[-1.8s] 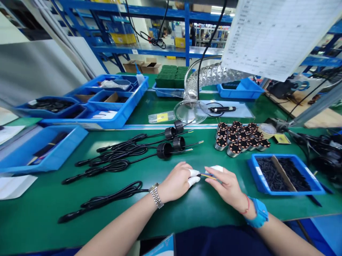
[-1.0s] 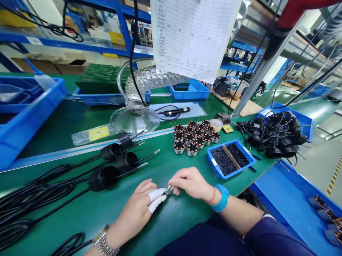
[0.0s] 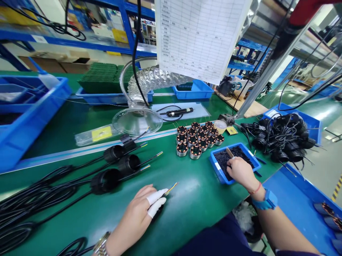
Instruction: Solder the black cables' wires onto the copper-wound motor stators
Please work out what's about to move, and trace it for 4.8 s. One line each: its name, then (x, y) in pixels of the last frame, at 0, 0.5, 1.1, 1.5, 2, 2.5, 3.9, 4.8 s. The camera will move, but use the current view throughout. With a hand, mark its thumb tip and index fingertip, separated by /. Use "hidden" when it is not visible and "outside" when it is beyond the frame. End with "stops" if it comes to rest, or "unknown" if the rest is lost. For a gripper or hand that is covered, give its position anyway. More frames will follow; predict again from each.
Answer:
black cable with round cap: (91, 247) (86, 250) (83, 252) outside outside outside outside outside
left hand: (163, 202)/(168, 196) (163, 200)/(168, 196) (160, 199)/(163, 200) (158, 195)/(162, 191) (157, 194)/(156, 192) (156, 194)/(155, 193) (155, 192)/(157, 190) (150, 190)/(148, 190)
right hand: (230, 167)/(229, 168) (229, 164)/(227, 165) (232, 163)/(229, 163) (226, 161)/(225, 160) (170, 174)/(169, 172) (169, 176)/(168, 174) (164, 178)/(165, 158) (168, 174)/(168, 172)

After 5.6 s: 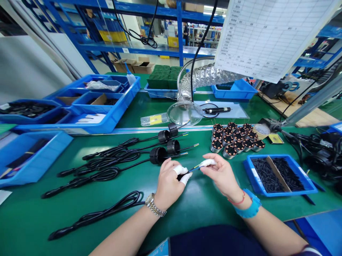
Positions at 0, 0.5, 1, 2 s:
left hand: (189, 173)/(187, 174) (193, 176)/(196, 174) (194, 178)/(196, 178) (190, 171)/(193, 165)
right hand: (201, 169)/(203, 158) (211, 162)/(213, 148) (209, 164)/(210, 149) (198, 184)/(195, 180)

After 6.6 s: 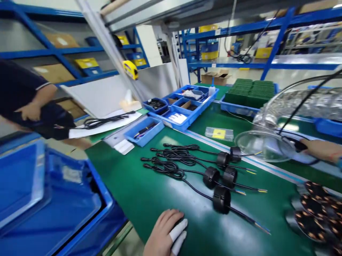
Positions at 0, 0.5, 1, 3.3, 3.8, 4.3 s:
black cable with round cap: (179, 169) (179, 169) (179, 169) (146, 219) (136, 215) (138, 226)
black cable with round cap: (186, 160) (186, 160) (186, 160) (155, 201) (144, 199) (149, 209)
black cable with round cap: (191, 148) (191, 148) (191, 148) (167, 186) (162, 185) (166, 189)
left hand: (179, 231)/(187, 222) (182, 237)/(184, 226) (178, 250)/(182, 229) (154, 217)/(157, 200) (154, 217)/(157, 200) (149, 213)/(153, 201)

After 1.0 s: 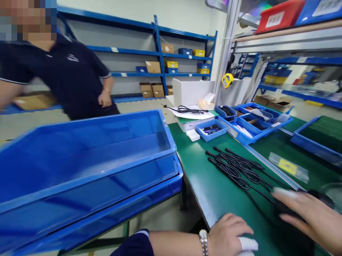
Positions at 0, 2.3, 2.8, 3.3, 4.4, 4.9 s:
black cable with round cap: (246, 183) (217, 208) (208, 199) (220, 211) (225, 217) (229, 214)
black cable with round cap: (254, 176) (224, 197) (214, 189) (228, 202) (236, 214) (237, 206)
black cable with round cap: (258, 166) (235, 193) (229, 186) (227, 191) (231, 194) (231, 194)
left hand: outside/(254, 243) (228, 212)/(227, 198) (229, 212)/(227, 198) (225, 206)/(232, 198) (229, 213)/(235, 205) (236, 208)/(243, 203)

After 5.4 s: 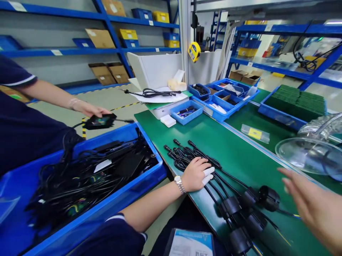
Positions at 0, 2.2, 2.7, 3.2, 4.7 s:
thin solder wire: hidden hidden hidden (255, 169) (292, 200)
right hand: (281, 199)/(276, 181) outside unknown

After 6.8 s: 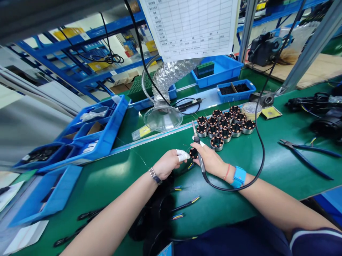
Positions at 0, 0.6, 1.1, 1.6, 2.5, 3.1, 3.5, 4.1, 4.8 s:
black cable with round cap: (152, 191) (125, 195) (68, 186) (68, 188) (70, 193) (78, 191) (69, 194) stops
soldering iron: (199, 148) (203, 145) (203, 145) (201, 146) (191, 160) (196, 158) (197, 158) (195, 158) (193, 156)
thin solder wire: (179, 151) (170, 157) hidden hidden (158, 153) (169, 152) (170, 155) (167, 159) (164, 161)
left hand: (192, 156)/(188, 161) (173, 167)/(171, 168) outside unknown
right hand: (197, 160)/(192, 146) (198, 156)/(195, 143) (196, 156)/(196, 140) (194, 157)/(194, 142) (184, 161)/(181, 153) (185, 159)/(186, 148) (184, 161)/(186, 149) (182, 161)/(184, 149) (180, 160)/(183, 147)

